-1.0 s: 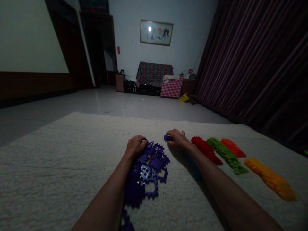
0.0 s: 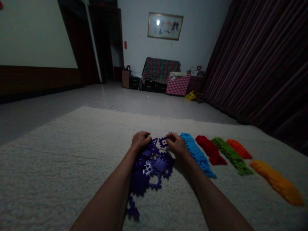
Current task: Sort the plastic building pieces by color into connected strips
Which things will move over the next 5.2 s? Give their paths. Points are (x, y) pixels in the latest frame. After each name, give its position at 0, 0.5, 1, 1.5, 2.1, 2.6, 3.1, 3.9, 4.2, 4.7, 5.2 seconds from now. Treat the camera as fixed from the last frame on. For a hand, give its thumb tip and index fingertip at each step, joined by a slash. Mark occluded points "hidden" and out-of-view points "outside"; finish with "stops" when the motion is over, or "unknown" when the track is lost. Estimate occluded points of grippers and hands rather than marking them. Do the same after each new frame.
purple window building piece: (164, 142) (163, 145) (164, 145) (167, 141) (172, 135) stops
right hand: (167, 140)/(165, 138) (168, 148)/(164, 144) (166, 150)/(162, 142) (167, 144)/(164, 137) (173, 138)/(171, 132) (173, 140)/(168, 132) (157, 152)/(158, 145) (155, 155)/(155, 147) (156, 157)/(156, 147) (157, 158)/(157, 147) (159, 152)/(161, 144)

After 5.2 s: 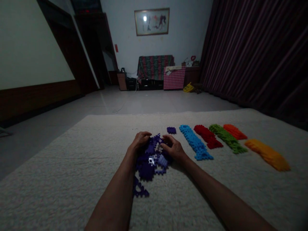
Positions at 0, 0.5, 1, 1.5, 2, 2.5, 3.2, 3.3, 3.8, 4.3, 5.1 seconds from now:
purple window building piece: hidden (160, 140) (158, 140) (159, 141) (163, 141) (169, 143) (168, 142) (168, 142) (169, 142) (171, 128) (171, 127)
left hand: (148, 137)/(152, 135) (144, 142)/(148, 139) (142, 142)/(146, 140) (142, 142)/(145, 140) (144, 141)/(147, 139) (145, 140)/(149, 139) (145, 141)/(149, 141) (145, 141)/(149, 141) (144, 134)/(146, 134) stops
right hand: (161, 144)/(162, 137) (161, 141)/(165, 137) (160, 143)/(164, 138) (160, 145)/(164, 140) (165, 146)/(166, 138) (169, 144)/(173, 137) (166, 144)/(173, 138) (166, 145)/(173, 138) (167, 145)/(172, 139) (169, 131)/(174, 126) (165, 141)/(162, 139)

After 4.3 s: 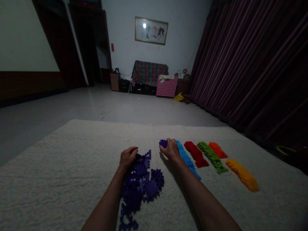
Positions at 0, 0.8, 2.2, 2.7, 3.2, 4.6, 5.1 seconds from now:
solid purple square piece: (145, 162) (145, 162) (158, 156) (156, 157) (163, 142) stops
right hand: (161, 146)/(166, 141) (157, 158)/(154, 155) (160, 160)/(157, 151) (154, 160)/(157, 152) (160, 143)/(165, 139) (167, 149)/(160, 139) (166, 148)/(160, 140)

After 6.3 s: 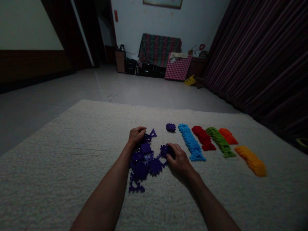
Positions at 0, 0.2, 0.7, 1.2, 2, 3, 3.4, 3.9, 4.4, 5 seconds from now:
purple cutout square piece: (166, 151) (165, 152) (163, 148) (160, 155) (160, 154) (167, 146) (167, 145) (171, 128) stops
right hand: (168, 155)/(165, 145) (168, 155)/(165, 147) (169, 152)/(166, 149) (169, 159)/(166, 157) (163, 159)/(159, 151) (167, 148)/(167, 141) (165, 147)/(167, 142) (170, 132)/(170, 125) (168, 129)/(168, 123) (149, 153)/(146, 144)

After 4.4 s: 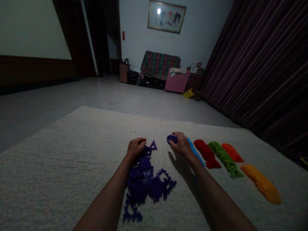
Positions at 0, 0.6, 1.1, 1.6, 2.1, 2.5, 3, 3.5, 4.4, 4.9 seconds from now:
solid purple square piece: (145, 163) (145, 163) (147, 162) (162, 153) (163, 153) (174, 142) (173, 142) (173, 142) (176, 146) (176, 146)
left hand: (145, 142)/(147, 141) (143, 141)/(147, 139) (143, 141)/(147, 139) (144, 141)/(147, 139) (144, 141)/(147, 139) (144, 141)/(146, 139) (145, 142)/(146, 139) (145, 142)/(146, 139) (141, 152)/(143, 144) (139, 162)/(142, 155)
right hand: (170, 141)/(170, 135) (148, 168)/(146, 158) (148, 169)/(147, 159) (164, 159)/(163, 149) (165, 158)/(162, 152) (174, 146)/(172, 138) (175, 146)/(173, 138) (175, 148)/(172, 138) (167, 171)/(164, 165) (171, 171)/(166, 167)

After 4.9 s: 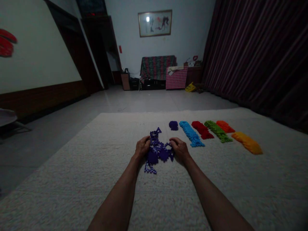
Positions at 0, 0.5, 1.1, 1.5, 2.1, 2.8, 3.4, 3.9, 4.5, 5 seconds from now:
purple open square frame piece: (154, 134) (153, 135) (164, 135) (169, 137) (173, 137) (174, 128) stops
purple arch cutout piece: hidden hidden hidden hidden (157, 136) (157, 136) (157, 136) (157, 136) (157, 140) (172, 136)
left hand: (149, 141)/(151, 137) (155, 137)/(155, 133) (163, 132)/(164, 139) (166, 133)/(168, 140) (147, 129)/(149, 133) (147, 129)/(149, 133) (147, 129)/(149, 132) (149, 131)/(152, 130) (149, 141)/(153, 137) (146, 144)/(150, 140)
right hand: (172, 142)/(169, 141) (173, 141)/(171, 140) (169, 143)/(169, 137) (168, 142)/(171, 134) (172, 142)/(175, 135) (172, 130)/(177, 128) (172, 130)/(178, 128) (161, 132)/(158, 129) (160, 141)/(157, 138) (174, 137)/(174, 136)

